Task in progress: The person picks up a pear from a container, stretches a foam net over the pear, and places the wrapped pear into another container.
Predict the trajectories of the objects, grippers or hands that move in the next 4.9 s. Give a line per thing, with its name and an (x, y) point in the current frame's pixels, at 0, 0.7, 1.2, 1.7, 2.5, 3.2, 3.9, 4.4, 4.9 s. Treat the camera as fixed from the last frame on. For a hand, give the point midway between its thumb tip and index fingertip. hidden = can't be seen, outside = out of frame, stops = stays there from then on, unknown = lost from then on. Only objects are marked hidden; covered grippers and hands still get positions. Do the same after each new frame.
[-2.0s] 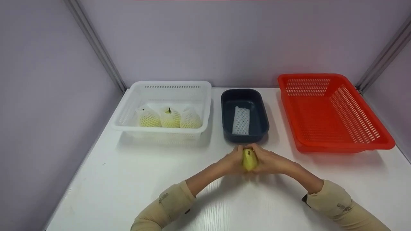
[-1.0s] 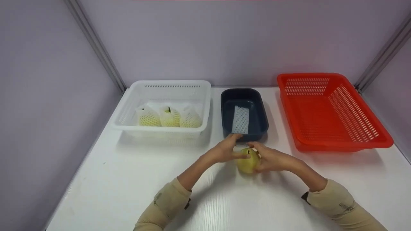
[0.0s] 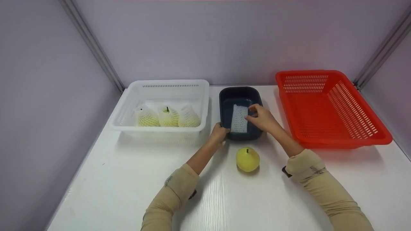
white foam net sleeve: (240, 119) (240, 118) (238, 114) (248, 101) (274, 106) (269, 107) (262, 113) (262, 117) (261, 118)
left hand: (226, 127) (225, 127) (225, 126) (225, 126) (225, 125) (232, 120) (247, 133) (244, 132) (246, 127)
right hand: (247, 113) (245, 122) (246, 120) (252, 109) (273, 114) (270, 116) (264, 122) (261, 125) (257, 128)

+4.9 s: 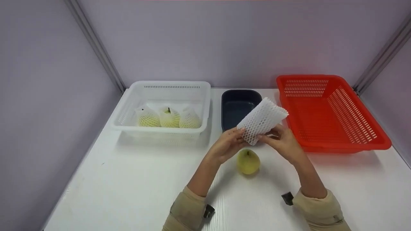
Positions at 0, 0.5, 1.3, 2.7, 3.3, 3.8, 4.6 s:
white foam net sleeve: (262, 121) (264, 125) (260, 126) (250, 157) stops
left hand: (247, 129) (247, 126) (245, 129) (240, 148) (235, 153) (241, 155) (242, 161)
right hand: (258, 130) (256, 127) (268, 121) (256, 150) (258, 152) (254, 156) (248, 160)

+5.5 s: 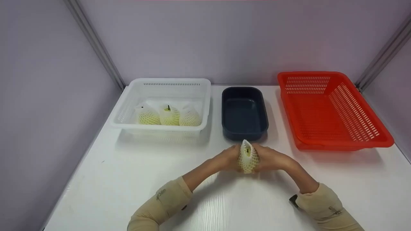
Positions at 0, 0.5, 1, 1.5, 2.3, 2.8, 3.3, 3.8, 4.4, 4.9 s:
yellow pear: (249, 160) (248, 148) (252, 113) (249, 108) (249, 114) (251, 115) (247, 118) (253, 120) (254, 121) (256, 121)
white foam net sleeve: (248, 157) (248, 145) (252, 109) (249, 104) (249, 113) (251, 113) (249, 114) (253, 116) (251, 119) (255, 120)
right hand: (245, 159) (250, 148) (257, 113) (262, 107) (264, 114) (267, 114) (260, 123) (267, 117) (262, 115) (255, 120)

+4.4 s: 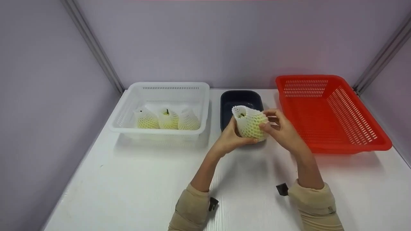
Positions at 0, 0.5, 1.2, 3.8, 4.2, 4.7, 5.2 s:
yellow pear: (252, 125) (255, 125) (262, 123) (214, 97) (194, 72) (194, 88) hidden
white foam net sleeve: (250, 123) (253, 124) (262, 120) (211, 94) (191, 69) (192, 84) hidden
left hand: (250, 127) (251, 126) (252, 126) (209, 95) (190, 72) (191, 86) unknown
right hand: (260, 120) (253, 124) (266, 115) (201, 122) (203, 123) (206, 130) unknown

